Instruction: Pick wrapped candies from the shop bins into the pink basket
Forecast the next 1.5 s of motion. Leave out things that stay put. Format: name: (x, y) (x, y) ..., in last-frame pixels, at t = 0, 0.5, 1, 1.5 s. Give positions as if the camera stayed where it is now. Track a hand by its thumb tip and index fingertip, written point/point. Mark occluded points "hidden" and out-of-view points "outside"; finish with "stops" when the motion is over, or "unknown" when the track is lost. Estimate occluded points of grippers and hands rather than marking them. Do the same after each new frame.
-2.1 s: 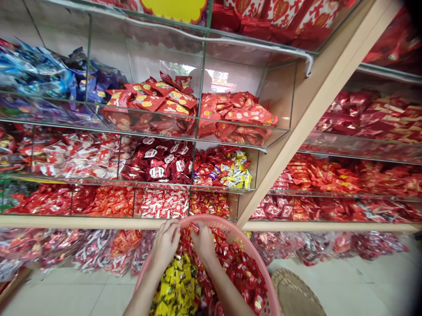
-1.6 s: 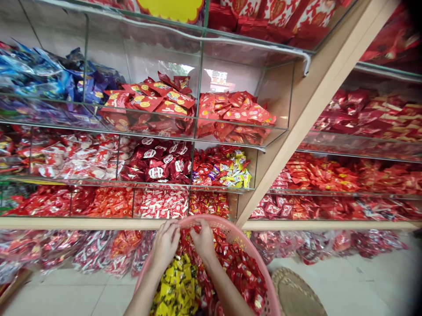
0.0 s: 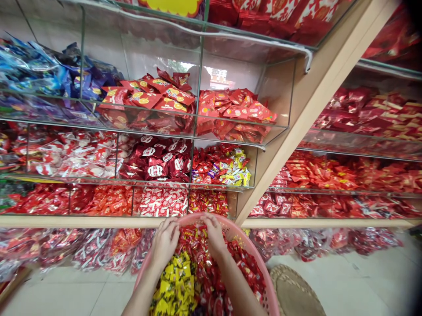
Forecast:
right hand: (203, 216)/(204, 214) (214, 223)/(216, 217) (212, 220)/(211, 217) (210, 218)/(209, 213)

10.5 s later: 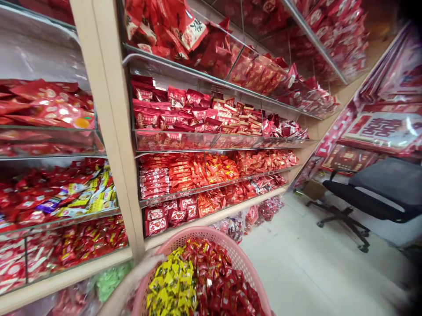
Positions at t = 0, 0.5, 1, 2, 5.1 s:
pink plastic basket: (201, 283) (196, 283) (197, 272) (202, 249) (199, 265)
left hand: (168, 258)/(174, 250) (170, 236)/(165, 240) (171, 235)/(167, 240) (169, 237)/(167, 236) (171, 235)/(166, 235)

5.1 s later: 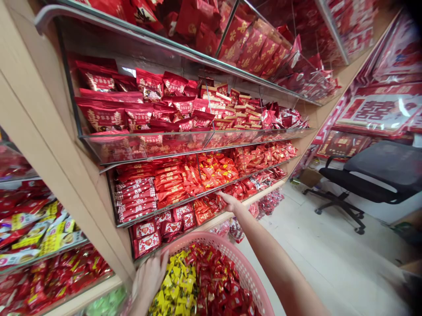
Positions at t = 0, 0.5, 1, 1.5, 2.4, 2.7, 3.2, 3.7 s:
pink plastic basket: (201, 284) (202, 293) (200, 300) (202, 303) (201, 302) (202, 305) (202, 307) (203, 309)
handful of red wrapped candies: (214, 205) (230, 234) (191, 260) (191, 260) (190, 257) (190, 259) (191, 259) (194, 259)
right hand: (214, 191)/(215, 196) (225, 234)/(221, 224) (191, 278)/(186, 262) (197, 262)/(192, 248) (191, 255)/(194, 242) (194, 249)/(197, 235) (200, 252)/(201, 236) (206, 275)/(206, 246)

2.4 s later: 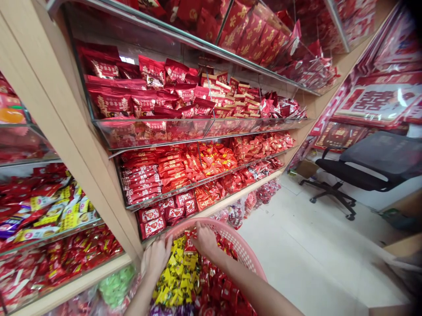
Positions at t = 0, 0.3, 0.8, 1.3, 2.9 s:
pink plastic basket: (203, 275) (203, 277) (204, 279) (205, 280) (206, 263)
right hand: (193, 237)/(196, 226) (196, 231)/(198, 219) (201, 234)/(202, 220) (207, 253)/(207, 229) (223, 200)/(222, 188)

